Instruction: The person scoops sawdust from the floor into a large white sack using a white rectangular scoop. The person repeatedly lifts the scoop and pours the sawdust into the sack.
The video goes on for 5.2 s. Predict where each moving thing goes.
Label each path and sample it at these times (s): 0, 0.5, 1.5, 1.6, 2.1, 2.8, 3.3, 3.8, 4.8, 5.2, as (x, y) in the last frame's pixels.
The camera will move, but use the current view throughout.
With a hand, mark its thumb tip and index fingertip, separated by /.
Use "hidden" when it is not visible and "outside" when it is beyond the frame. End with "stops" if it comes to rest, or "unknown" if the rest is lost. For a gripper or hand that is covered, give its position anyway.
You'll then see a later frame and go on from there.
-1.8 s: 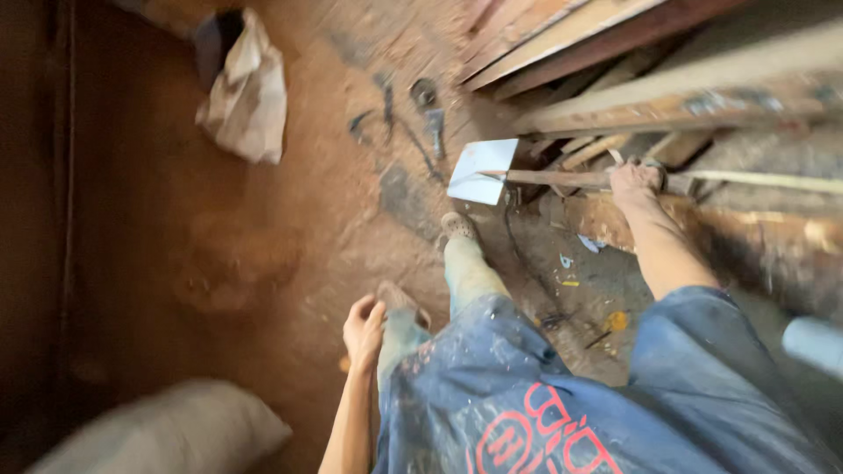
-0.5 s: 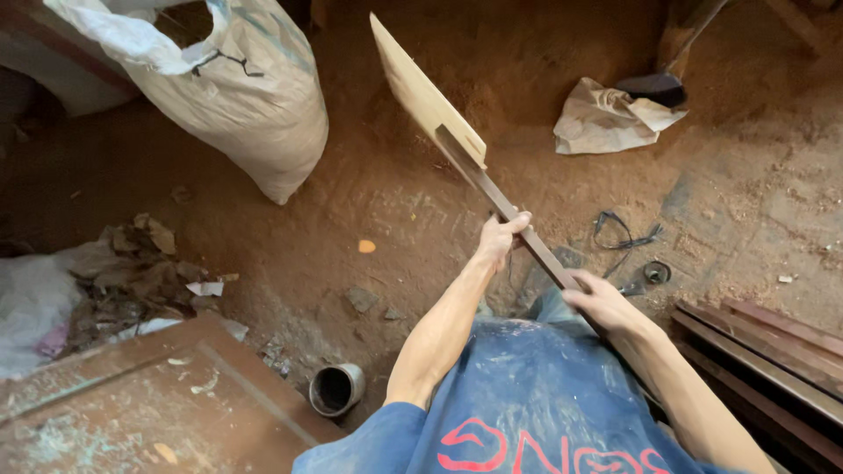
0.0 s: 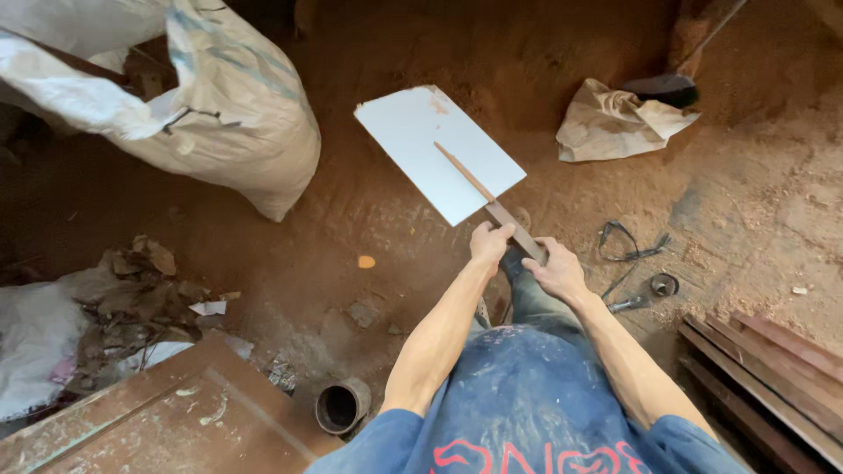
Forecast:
white rectangular scoop with wooden handle: (453, 162) (488, 172) (472, 203) (468, 203) (464, 191) (453, 173) (447, 176) (446, 143) (266, 65) (173, 67)
left hand: (511, 227)/(508, 226) (502, 228)/(498, 225) (434, 158)/(413, 142) (433, 158)/(412, 144) (432, 162)/(414, 146) (435, 156)/(414, 140) (427, 157)/(410, 142) (404, 173)/(389, 164) (131, 139)/(115, 167) (118, 146)/(119, 145)
right hand: (527, 262)/(536, 243) (518, 208)/(529, 213) (496, 214)/(502, 215) (495, 213)/(501, 214) (479, 197)/(493, 203) (455, 174)/(462, 179) (447, 181)/(460, 193) (457, 149)/(469, 156) (273, 67)/(312, 75) (173, 62)/(211, 66)

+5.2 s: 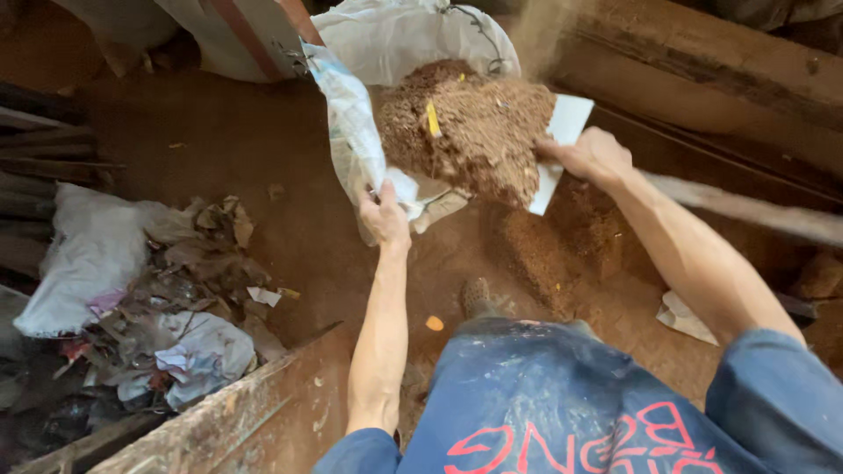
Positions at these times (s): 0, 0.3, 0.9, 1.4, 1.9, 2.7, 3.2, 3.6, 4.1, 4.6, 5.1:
white rectangular scoop with wooden handle: (520, 142) (508, 104) (589, 136) (682, 269) (635, 329) (562, 266) (555, 256) (532, 242) (531, 262) (579, 274) (578, 229)
left hand: (384, 177)/(373, 170) (387, 162)/(380, 158) (405, 194)/(371, 199) (537, 269)/(519, 267) (575, 284)/(559, 272) (546, 244)/(532, 224) (530, 221)/(505, 210) (530, 229)/(505, 221) (531, 262)/(516, 251) (518, 319)/(504, 313) (427, 270)/(395, 277)
right hand: (539, 145)/(561, 166) (512, 103)/(558, 104) (629, 147)/(690, 153) (719, 297)/(719, 304) (651, 342)/(665, 359) (577, 277)/(586, 284) (566, 260)/(575, 264) (535, 248)/(542, 250) (542, 270)/(552, 276) (601, 284)/(607, 289) (615, 240)/(623, 249)

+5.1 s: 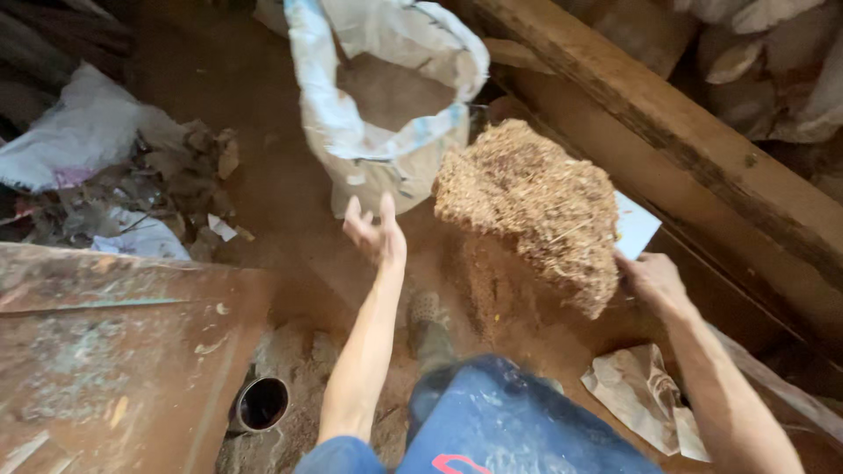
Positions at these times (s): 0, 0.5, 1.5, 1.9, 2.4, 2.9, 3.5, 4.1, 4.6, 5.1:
white rectangular scoop with wooden handle: (580, 234) (483, 112) (521, 143) (566, 313) (512, 381) (504, 385) (500, 297) (496, 279) (489, 284) (512, 304)
left hand: (389, 199)/(355, 199) (329, 116)/(332, 118) (327, 166)/(328, 174) (429, 256)/(422, 260) (489, 324)/(483, 314) (493, 293)/(492, 274) (501, 249)/(492, 224) (508, 244)/(493, 226) (485, 257)/(479, 239) (411, 275)/(400, 262)
right hand: (617, 258)/(624, 274) (512, 126)/(529, 138) (551, 166)/(588, 199) (580, 343)/(580, 373) (517, 397)/(522, 424) (510, 410)/(512, 435) (504, 316)/(507, 330) (498, 288)/(498, 302) (493, 297)/(492, 309) (519, 325)/(521, 340)

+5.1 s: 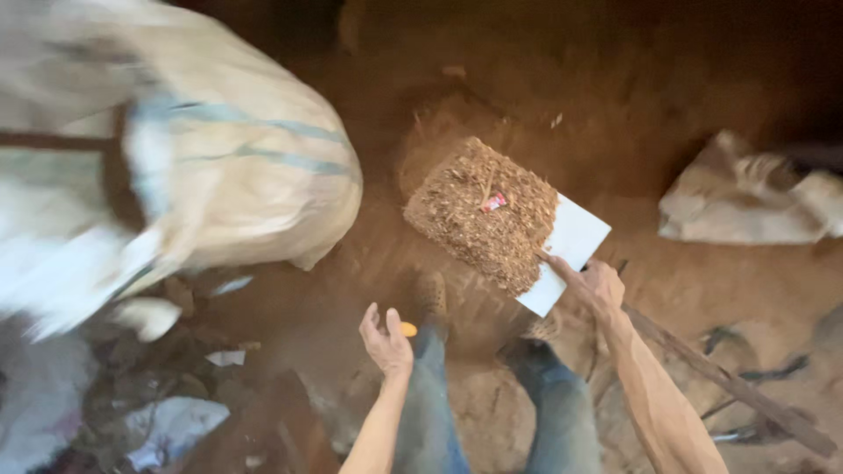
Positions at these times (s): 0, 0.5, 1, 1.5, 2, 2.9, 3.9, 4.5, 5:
white rectangular scoop with wooden handle: (527, 241) (465, 204) (128, 95) (23, 35) outside (592, 164) (553, 202) (486, 173) (529, 108)
left hand: (390, 311)/(371, 304) (163, 304)/(146, 309) (104, 209)/(111, 196) (20, 175)/(36, 163) (19, 158)/(23, 155) (423, 259)/(414, 252) (468, 195)/(455, 188) (437, 210)/(425, 207) (331, 164)/(308, 171)
right hand: (552, 262)/(569, 269) (520, 242)/(567, 241) (145, 111)/(291, 104) outside outside (631, 186)/(668, 216) (570, 210)/(590, 220) (505, 180)/(530, 194) (528, 143)/(553, 132)

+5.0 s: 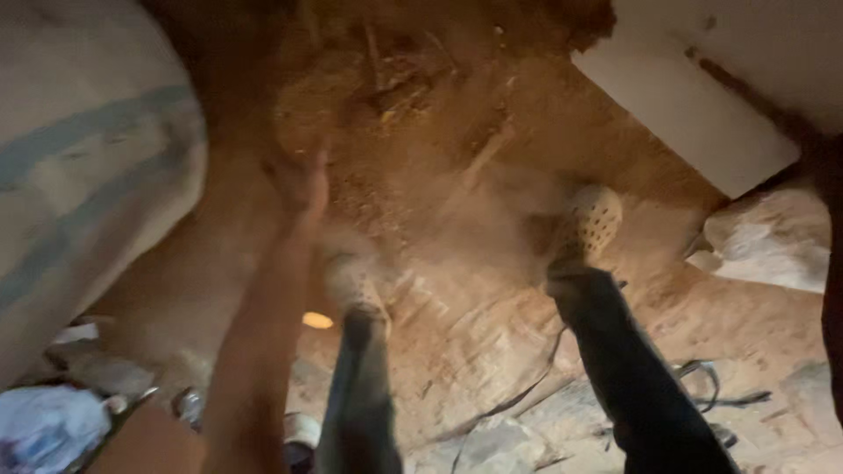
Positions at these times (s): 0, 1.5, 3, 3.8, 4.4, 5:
white rectangular scoop with wooden handle: (731, 82) (471, 123) hidden hidden hidden hidden
left hand: (279, 118)/(229, 122) (421, 126)/(359, 113) unknown
right hand: (697, 161)/(753, 148) (472, 128)/(484, 110) unknown

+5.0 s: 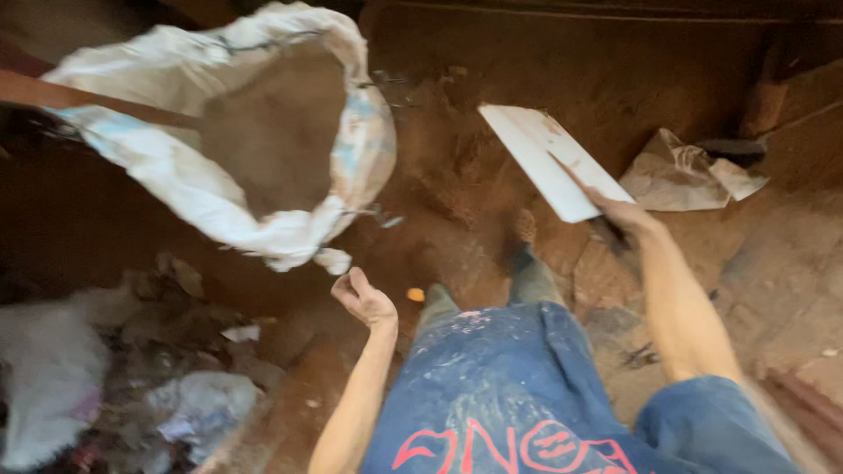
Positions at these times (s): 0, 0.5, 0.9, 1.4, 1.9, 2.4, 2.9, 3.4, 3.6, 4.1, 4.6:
white rectangular scoop with wooden handle: (564, 171) (509, 127) (417, 82) (451, 174) (396, 129) (457, 182) (495, 98) (503, 167) (499, 117) (506, 202) (438, 153)
left hand: (353, 269)/(352, 275) (560, 235)/(544, 235) (484, 178)/(493, 180) (534, 294)/(543, 297) (464, 224)/(475, 227) (567, 276)/(575, 277) (553, 196)/(561, 200) (597, 292)/(587, 286) (563, 226)/(568, 232) (593, 317)/(594, 316) (527, 255)/(539, 256)
right hand: (585, 194)/(584, 205) (529, 180)/(532, 184) (458, 142)/(456, 131) (483, 227)/(485, 218) (424, 194)/(425, 186) (511, 235)/(508, 220) (513, 163)/(512, 148) (547, 245)/(547, 225) (527, 191)/(529, 177) (541, 273)/(543, 253) (472, 214)/(476, 196)

